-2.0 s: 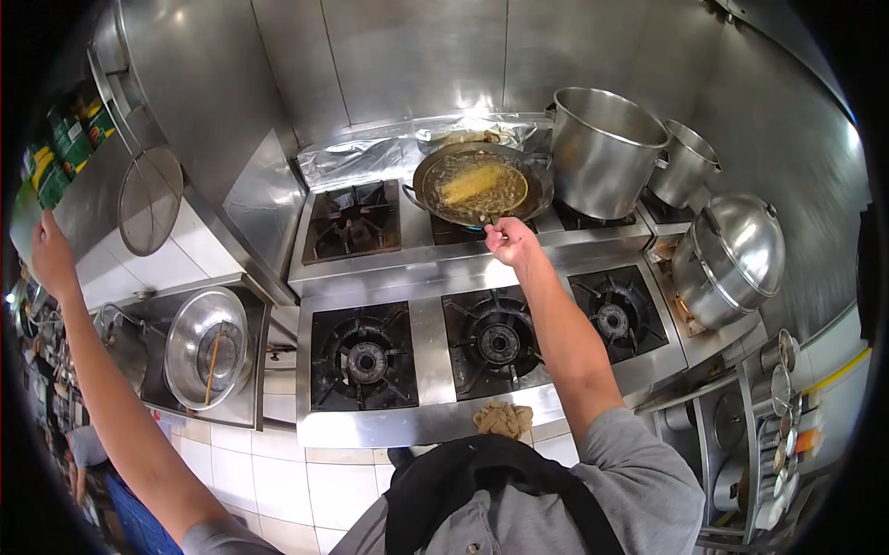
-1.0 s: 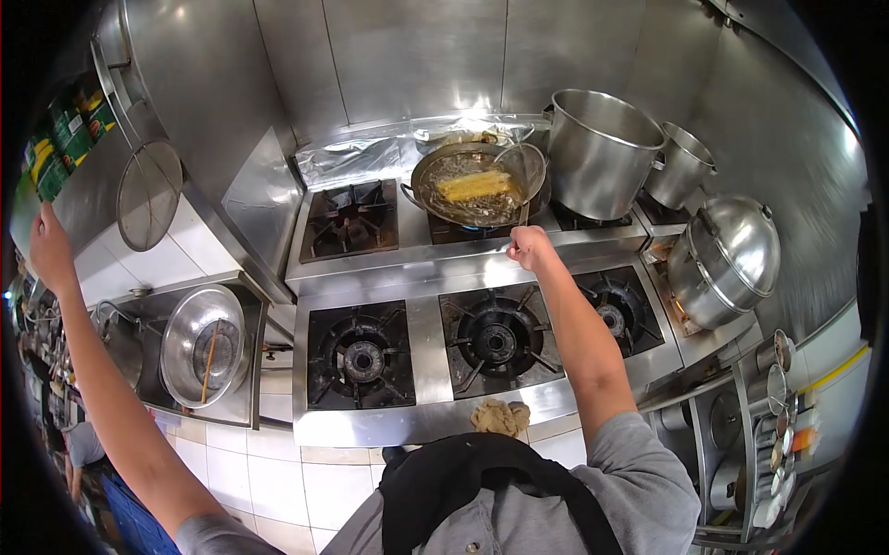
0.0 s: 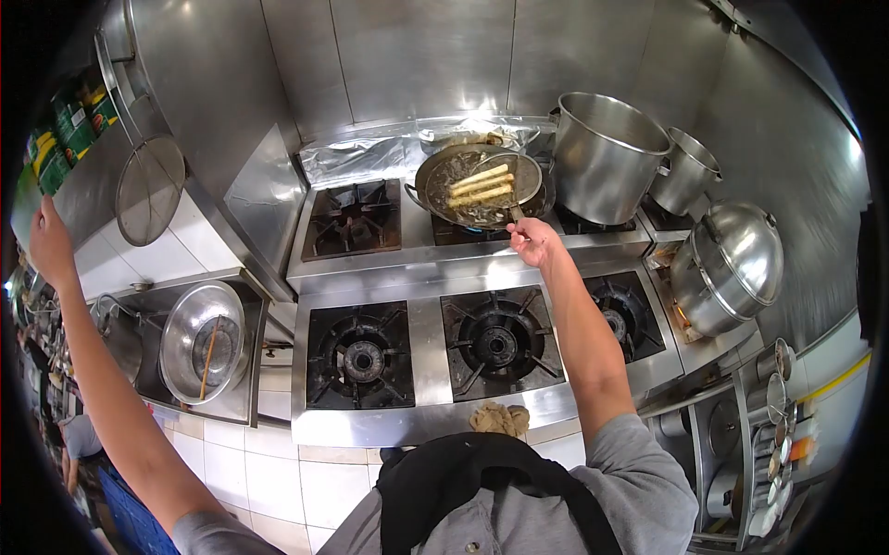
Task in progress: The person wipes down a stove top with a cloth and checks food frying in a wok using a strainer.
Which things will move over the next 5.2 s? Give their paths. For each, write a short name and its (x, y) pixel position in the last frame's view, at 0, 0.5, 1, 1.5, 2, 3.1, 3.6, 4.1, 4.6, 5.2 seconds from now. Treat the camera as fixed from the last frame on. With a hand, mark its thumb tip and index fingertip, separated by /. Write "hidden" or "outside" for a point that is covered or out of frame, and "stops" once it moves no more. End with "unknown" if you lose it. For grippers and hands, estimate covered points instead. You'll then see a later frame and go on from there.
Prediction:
wire mesh strainer: (506, 180) (513, 170) (506, 162) (518, 161) (505, 185) (494, 180) (475, 185) (505, 178) (506, 166) (511, 148)
bunch of fried spring rolls: (481, 186) (484, 186) (481, 188) (481, 188) (463, 189) (463, 190) (462, 190) (485, 187) stops
right hand: (514, 227)/(516, 224) (527, 241)/(528, 238) (537, 233)/(534, 237) (537, 233)/(537, 234) (513, 234)/(513, 232) (504, 231)/(502, 230) (506, 233)/(502, 232) (519, 233)/(519, 232) (521, 238)/(524, 239) (535, 228)/(533, 233)

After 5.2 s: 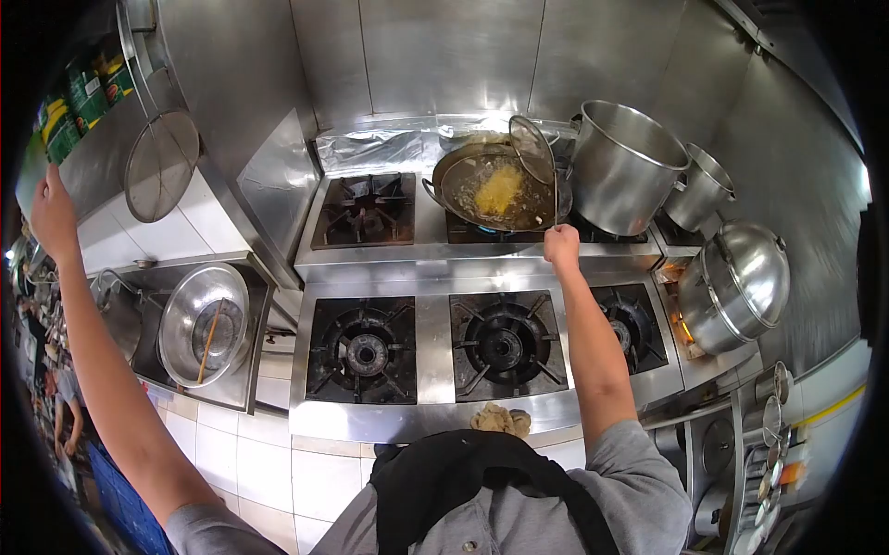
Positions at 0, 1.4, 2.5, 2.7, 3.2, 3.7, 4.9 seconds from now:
wire mesh strainer: (533, 151) (500, 186) (542, 171) (536, 162) (525, 159) (537, 187) (520, 175)
right hand: (552, 233)/(549, 238) (521, 235)/(519, 230) (535, 241)/(537, 244) (541, 235)/(543, 238) (552, 227)/(550, 232) (545, 237)/(545, 235) (531, 229)/(534, 228)

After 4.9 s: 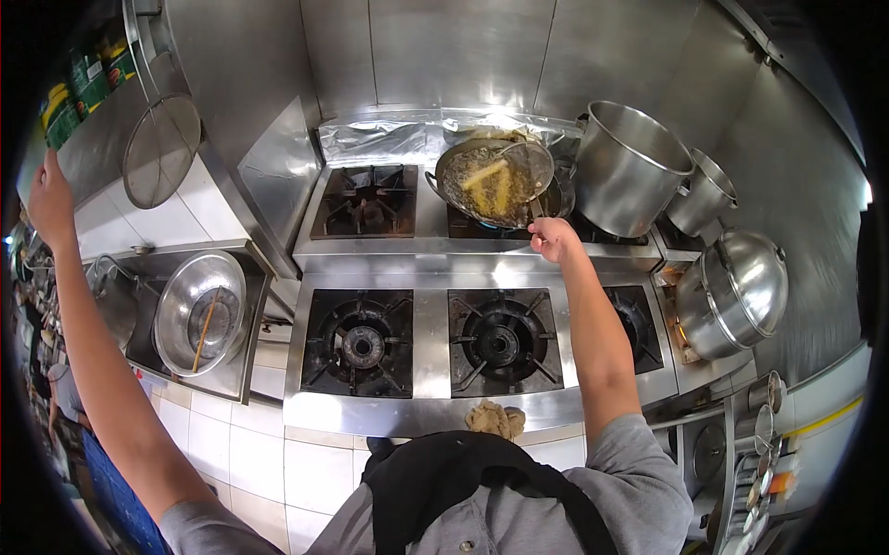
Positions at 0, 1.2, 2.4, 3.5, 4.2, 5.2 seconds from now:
wire mesh strainer: (524, 172) (509, 178) (508, 188) stops
right hand: (533, 227)/(536, 227) (532, 239)/(533, 239) (583, 275)/(564, 287) (512, 427)/(514, 426) (544, 460)/(545, 472) (488, 428)/(488, 421)

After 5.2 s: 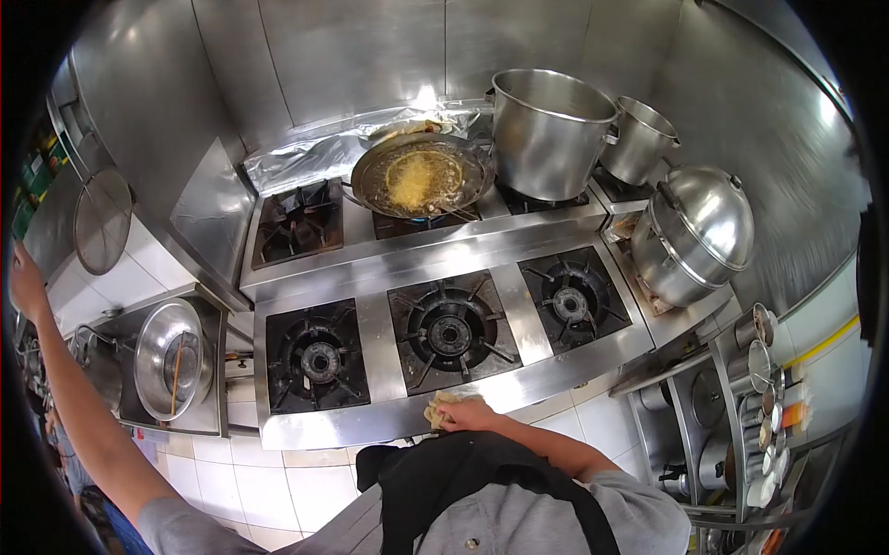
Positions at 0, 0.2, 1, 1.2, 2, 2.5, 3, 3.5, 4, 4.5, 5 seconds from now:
beige cloth: (447, 407) (466, 399) (551, 362) stops
right hand: (445, 421)/(445, 413) (468, 411)/(468, 403) (548, 368)/(557, 362) stops

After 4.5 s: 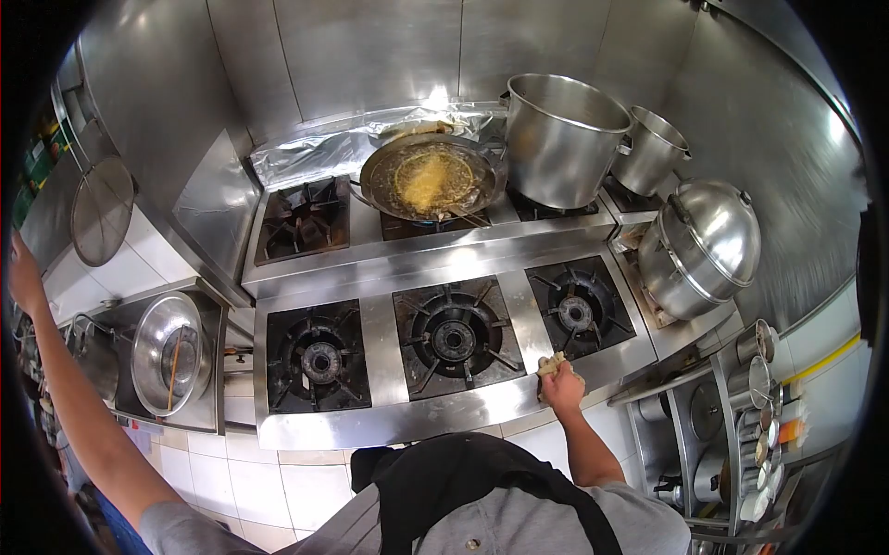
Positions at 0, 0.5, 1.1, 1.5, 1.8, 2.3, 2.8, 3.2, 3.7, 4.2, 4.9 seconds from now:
wire mesh strainer: (433, 180) (433, 180) (433, 180) (433, 180) (433, 180) (433, 180) (433, 180) (433, 180) (433, 180) (428, 180) (450, 163)
beige cloth: (554, 369) (554, 368) (553, 368) (554, 368) (552, 366) (553, 363) (552, 363) (551, 364) (542, 384) stops
right hand: (551, 374)/(562, 370) (551, 373)/(563, 368) (550, 372)/(562, 368) (551, 371)/(562, 367) (551, 371)/(562, 367) (551, 370)/(561, 366) (551, 369)/(562, 365) (550, 369)/(562, 365) (539, 339)/(551, 337) (454, 220)/(453, 223) (459, 221)/(463, 219)

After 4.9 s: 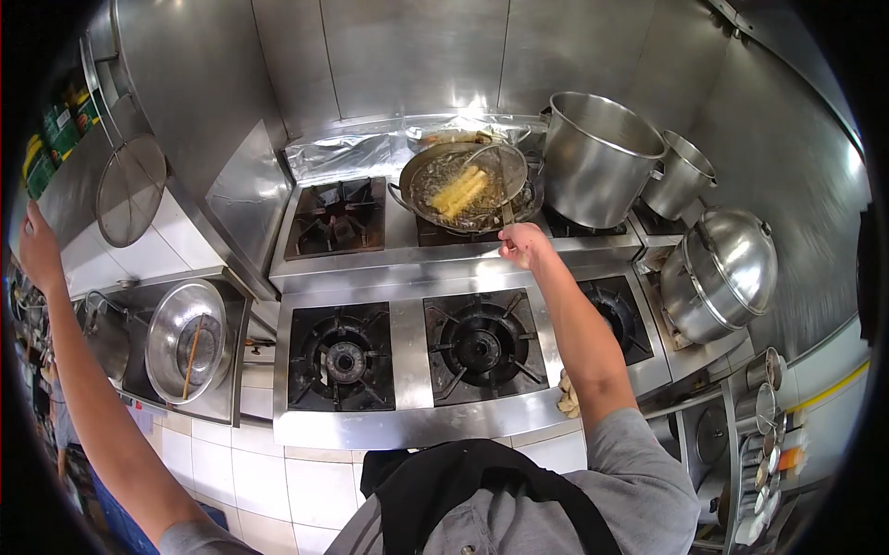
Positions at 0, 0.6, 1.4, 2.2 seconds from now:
wire mesh strainer: (495, 176) (500, 176) (481, 187) (562, 230)
bunch of fried spring rolls: (460, 191) (459, 193) (455, 193) (554, 231)
right hand: (502, 234)/(506, 233) (506, 241)/(509, 239) (505, 238)/(505, 238) (791, 437)/(715, 506)

